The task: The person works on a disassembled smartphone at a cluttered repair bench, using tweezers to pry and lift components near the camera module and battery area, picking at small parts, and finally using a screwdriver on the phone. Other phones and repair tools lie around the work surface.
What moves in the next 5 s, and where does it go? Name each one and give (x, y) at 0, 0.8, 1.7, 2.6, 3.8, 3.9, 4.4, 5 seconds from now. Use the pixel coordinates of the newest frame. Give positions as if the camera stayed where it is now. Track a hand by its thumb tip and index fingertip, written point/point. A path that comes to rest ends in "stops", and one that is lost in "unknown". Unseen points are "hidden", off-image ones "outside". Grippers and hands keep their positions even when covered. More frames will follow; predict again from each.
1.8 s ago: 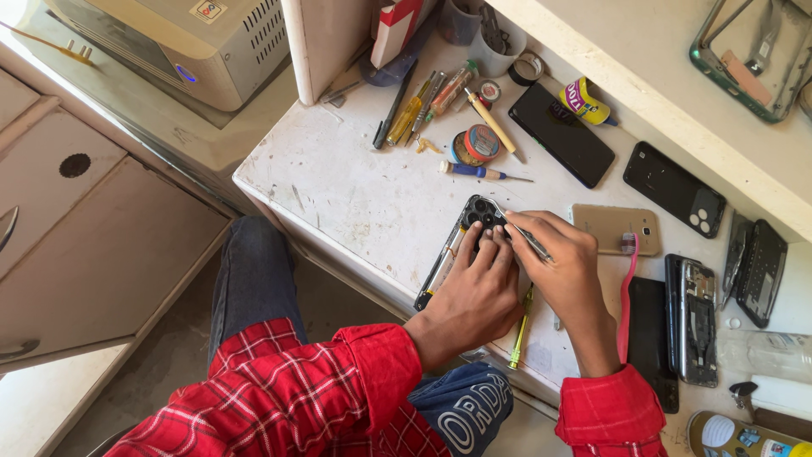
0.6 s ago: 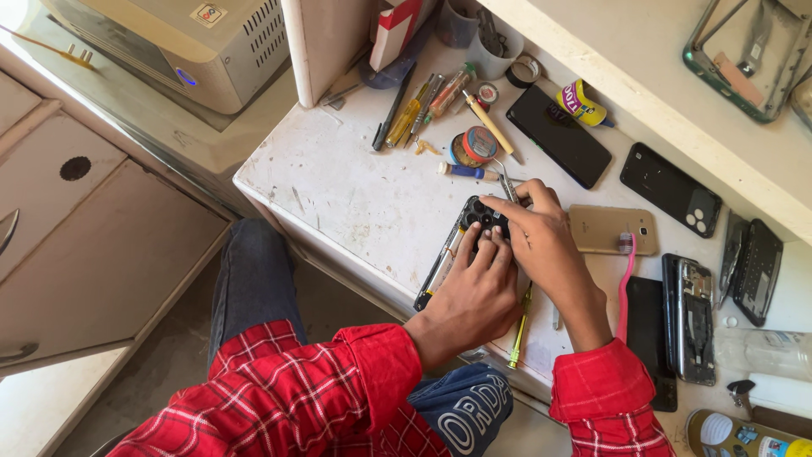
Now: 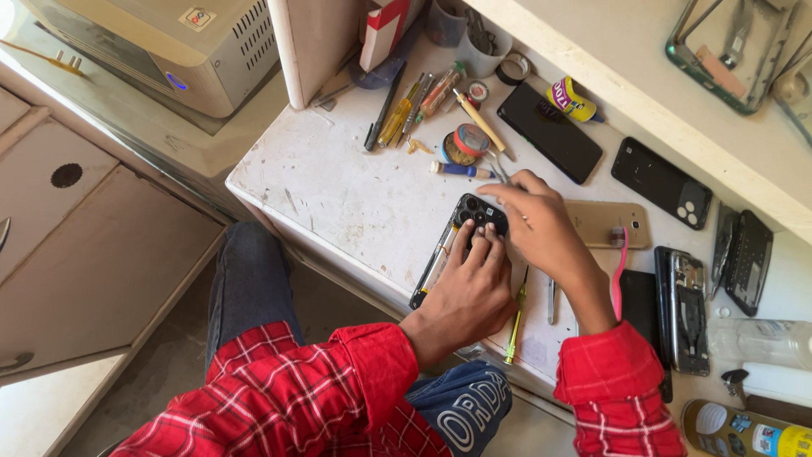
curved metal tweezers with perforated handle: (502, 179) (655, 262) (668, 188) (666, 186) (582, 279) stops
left hand: (509, 300)/(496, 244) (504, 297)/(493, 242) (502, 295)/(490, 240) (502, 295)/(488, 239) (498, 292)/(518, 227) (498, 291)/(518, 228) (500, 288)/(529, 239) (502, 289)/(528, 240)
right hand: (509, 201)/(484, 186) (652, 266)/(663, 256) (664, 187)/(674, 173) (666, 184)/(673, 171) (579, 284)/(578, 272) stops

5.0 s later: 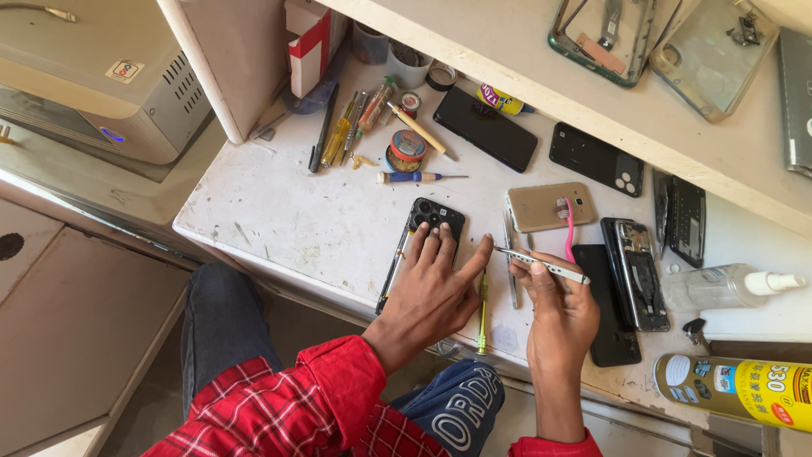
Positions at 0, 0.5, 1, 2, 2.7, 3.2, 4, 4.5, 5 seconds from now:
curved metal tweezers with perforated handle: (542, 264) (543, 264) (519, 237) (494, 213) (492, 197) (491, 189) (593, 255) (604, 167) (598, 163)
left hand: (470, 285)/(485, 233) (471, 285)/(463, 224) (466, 286)/(453, 256) (472, 286)/(460, 262) (474, 287)/(460, 264) (472, 286)/(459, 263) (465, 287)/(453, 236) stops
right hand: (536, 267)/(534, 255) (539, 268)/(538, 256) (517, 242)/(516, 230) (491, 215)/(486, 210) (492, 200)/(484, 197) (494, 194)/(486, 189) (585, 262)/(585, 250) (610, 162)/(615, 151) (615, 157)/(629, 140)

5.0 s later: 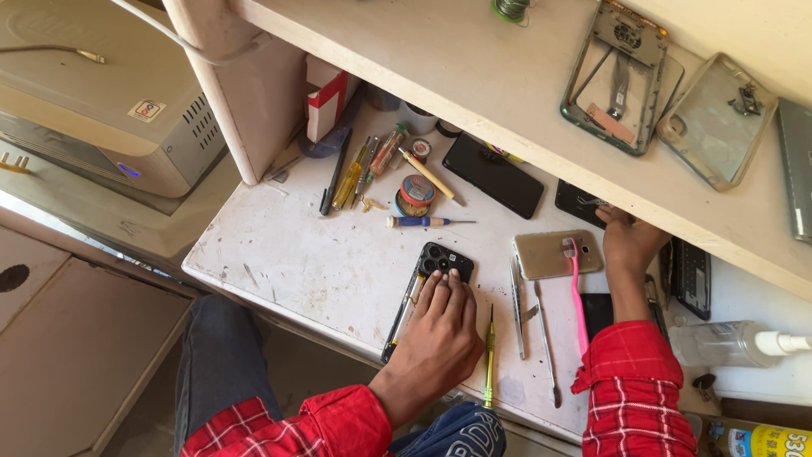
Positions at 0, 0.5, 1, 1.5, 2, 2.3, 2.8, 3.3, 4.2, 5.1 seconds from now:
curved metal tweezers with perforated handle: (601, 207) (601, 205) (602, 203) (599, 200) (607, 232) (544, 280) (520, 294) (520, 295) (507, 293) (503, 290)
left hand: (470, 329)/(460, 281) (472, 328)/(461, 281) (473, 327)/(461, 282) (474, 327)/(461, 281) (472, 329)/(461, 281) (471, 325)/(461, 279) (469, 322)/(456, 285) (471, 317)/(458, 310) (453, 273)/(412, 234) (451, 273)/(410, 236)
right hand: (618, 202)/(632, 186) (625, 200)/(642, 183) (625, 198)/(631, 183) (622, 199)/(621, 182) (587, 236)/(585, 231) (543, 287)/(539, 279) (522, 302)/(518, 294) (522, 301)/(519, 295) (507, 300)/(505, 289) (503, 296)/(500, 284)

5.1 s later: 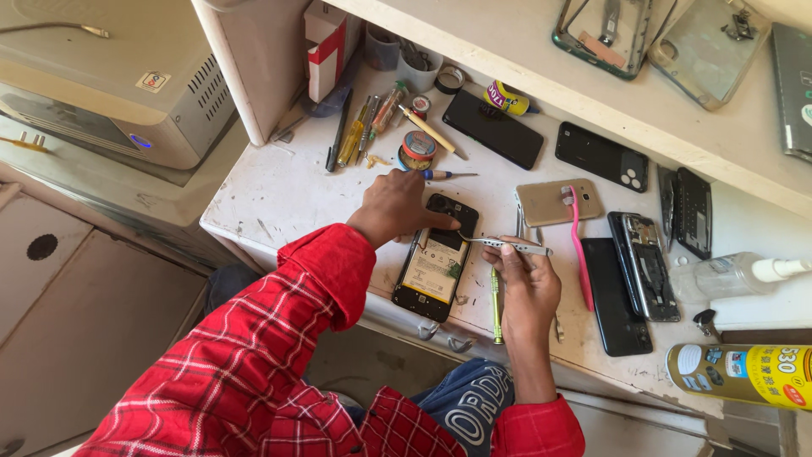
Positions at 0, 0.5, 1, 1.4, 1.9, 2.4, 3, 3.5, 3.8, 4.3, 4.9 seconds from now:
curved metal tweezers with perforated handle: (507, 244) (507, 243) (509, 244) (525, 256) (527, 262) (523, 264) (500, 244) (502, 245) (507, 244) (507, 239) (516, 260)
left hand: (456, 231)/(415, 199) (459, 233)/(415, 203) (457, 232)/(414, 204) (457, 234)/(414, 203) (452, 229)/(412, 201) (454, 221)/(413, 209) (452, 223)/(411, 198) (454, 224)/(416, 195) (456, 223)/(417, 195) (458, 223)/(418, 196) (444, 252)/(457, 229)
right hand: (507, 249)/(505, 238) (505, 247)/(503, 238) (507, 250)/(505, 237) (527, 263)/(525, 250) (528, 269)/(525, 257) (522, 271)/(519, 258) (495, 245)/(495, 238) (494, 247)/(493, 239) (502, 247)/(504, 238) (498, 240)/(499, 232) (518, 264)/(513, 262)

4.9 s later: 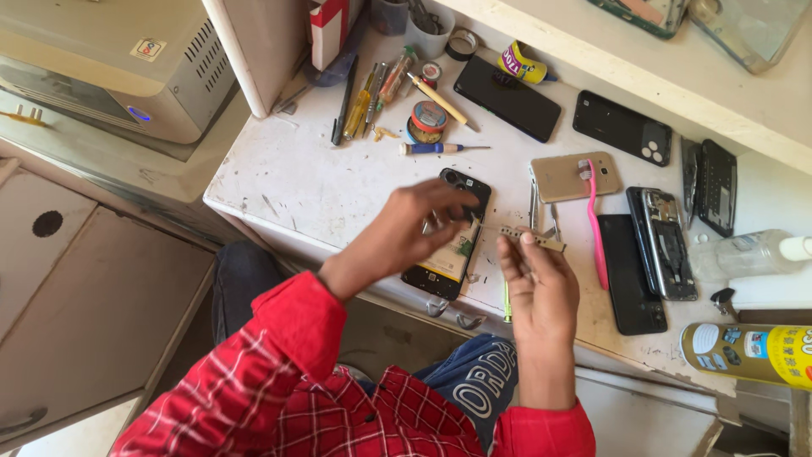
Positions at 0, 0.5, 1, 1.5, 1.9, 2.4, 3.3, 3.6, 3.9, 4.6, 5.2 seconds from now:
curved metal tweezers with perforated handle: (528, 237) (498, 295) (548, 418) (548, 437) (546, 434) (541, 431) (607, 421) (625, 433) (631, 412) (574, 406) (503, 362)
left hand: (454, 229)/(467, 205) (438, 286)/(446, 280) (406, 384)/(421, 367) (416, 446)/(415, 399) (418, 446)/(414, 394) (397, 443)/(408, 410) (370, 347)/(376, 341) (381, 237)/(373, 200) (377, 249)/(380, 202) (381, 254)/(386, 205) (369, 251)/(371, 206)
right hand: (530, 241)/(524, 240) (519, 297)/(504, 294) (545, 425)/(544, 399) (561, 447)/(546, 410) (582, 449)/(550, 416) (555, 439)/(543, 413) (606, 430)/(601, 401) (633, 441)/(623, 428) (647, 435)/(639, 425) (571, 412)/(567, 399) (497, 368)/(500, 356)

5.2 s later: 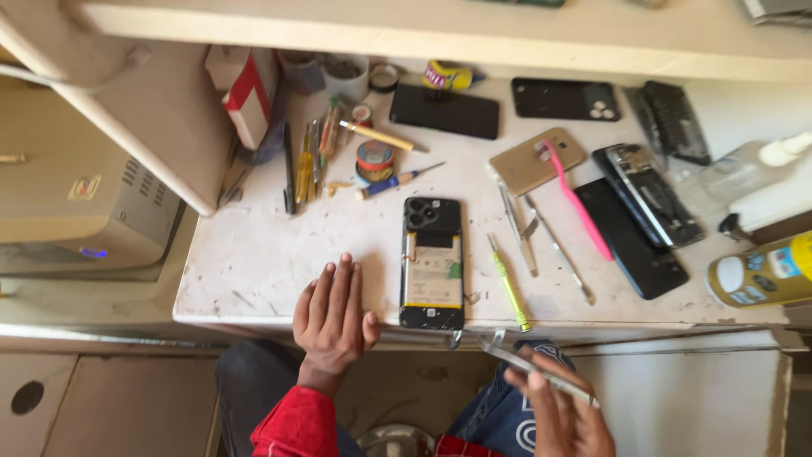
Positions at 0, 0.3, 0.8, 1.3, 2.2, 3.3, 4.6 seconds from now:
curved metal tweezers with perforated handle: (543, 373) (590, 290) (548, 271) (559, 267) (579, 268) (580, 263) (583, 258)
left hand: (365, 308)/(353, 261) (363, 305)/(351, 261) (361, 300)/(350, 259) (364, 306)/(351, 256) (369, 310)/(352, 254) (371, 304)/(357, 246) (354, 389)/(365, 383)
right hand: (539, 382)/(537, 367) (579, 290)/(588, 274) (546, 268)/(553, 248) (558, 266)/(562, 243) (576, 264)/(579, 246) stops

